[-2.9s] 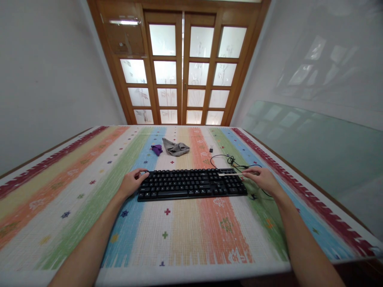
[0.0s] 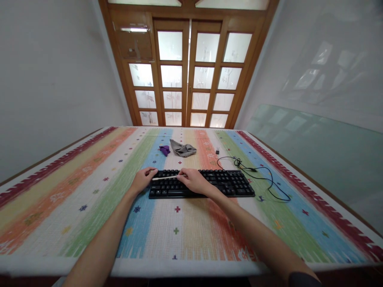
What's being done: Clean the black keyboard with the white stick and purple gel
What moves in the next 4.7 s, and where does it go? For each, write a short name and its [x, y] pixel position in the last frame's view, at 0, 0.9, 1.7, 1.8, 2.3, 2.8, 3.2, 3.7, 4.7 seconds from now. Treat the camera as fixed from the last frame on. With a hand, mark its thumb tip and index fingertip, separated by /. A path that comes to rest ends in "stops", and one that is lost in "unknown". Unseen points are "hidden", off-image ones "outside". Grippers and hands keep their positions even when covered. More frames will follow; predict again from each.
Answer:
white cleaning stick brush: [167, 178] [165, 179] [179, 179] [181, 179] [196, 178] [213, 178] [223, 178] [236, 178] [257, 179]
right hand: [178, 176]/[178, 179] [173, 179]/[173, 181] [189, 177]/[189, 180] [191, 177]/[191, 180] [206, 176]/[205, 180] [224, 176]/[223, 180] [234, 176]/[234, 180] [246, 176]/[248, 181] [267, 177]/[270, 182]

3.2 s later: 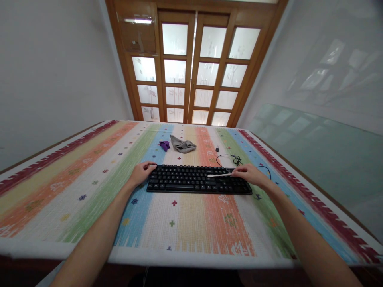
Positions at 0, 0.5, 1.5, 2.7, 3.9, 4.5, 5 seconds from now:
white cleaning stick brush: [221, 175] [234, 176] [255, 178] [181, 175] [161, 178] [173, 179] [183, 178]
right hand: [232, 173]/[232, 178] [244, 174]/[246, 179] [265, 176]/[267, 181] [194, 174]/[195, 178] [172, 175]/[174, 180] [184, 176]/[186, 181] [194, 175]/[197, 181]

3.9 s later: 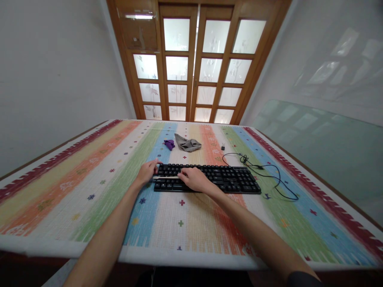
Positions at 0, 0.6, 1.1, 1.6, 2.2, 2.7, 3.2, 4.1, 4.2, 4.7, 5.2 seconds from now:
white cleaning stick brush: [168, 177] [179, 178] [189, 177] [202, 178] [216, 178] [227, 178] [237, 179] [254, 180] [254, 180] [260, 181] [268, 181]
right hand: [179, 174]/[181, 179] [191, 175]/[193, 180] [201, 174]/[204, 180] [212, 174]/[218, 180] [227, 174]/[232, 182] [237, 174]/[244, 183] [248, 176]/[253, 184] [266, 179]/[269, 186] [266, 178]/[270, 186] [273, 178]/[277, 185] [283, 180]/[287, 188]

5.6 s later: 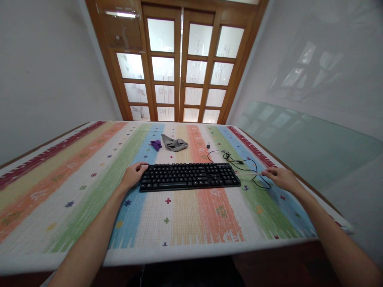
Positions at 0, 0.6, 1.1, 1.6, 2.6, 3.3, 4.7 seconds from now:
white cleaning stick brush: [250, 175] [201, 171] [155, 179] [150, 182] [165, 181] [179, 180] [198, 180]
right hand: [259, 171]/[262, 177] [213, 167]/[215, 174] [168, 174]/[170, 181] [162, 177]/[165, 183] [178, 179]/[179, 184] [191, 176]/[194, 183] [210, 176]/[213, 183]

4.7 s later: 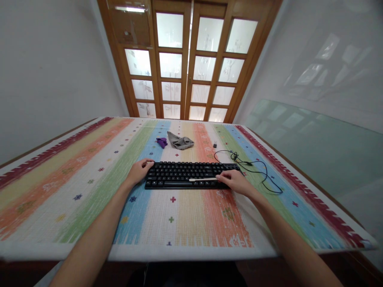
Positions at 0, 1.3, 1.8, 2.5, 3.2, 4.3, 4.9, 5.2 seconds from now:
white cleaning stick brush: [204, 179] [227, 180] [232, 180] [241, 179] [244, 181] [255, 177] [187, 182] [163, 185]
right hand: [217, 176]/[219, 184] [240, 177]/[242, 184] [245, 179]/[250, 187] [253, 178]/[259, 187] [255, 179]/[261, 186] [269, 175]/[275, 183] [200, 176]/[207, 187] [175, 181]/[181, 187]

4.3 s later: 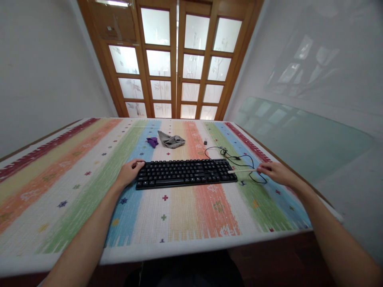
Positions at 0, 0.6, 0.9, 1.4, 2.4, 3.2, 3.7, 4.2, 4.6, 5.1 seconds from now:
white cleaning stick brush: [243, 171] [178, 180] [154, 184] [153, 184] [180, 181] [205, 179] [223, 178] [239, 178] [246, 179] [263, 175]
right hand: [254, 168]/[260, 175] [191, 173]/[198, 183] [167, 180]/[173, 185] [164, 179]/[171, 183] [191, 176]/[196, 181] [216, 174]/[220, 181] [234, 172]/[240, 181] [251, 174]/[254, 181] [259, 175]/[262, 181] [274, 172]/[275, 178]

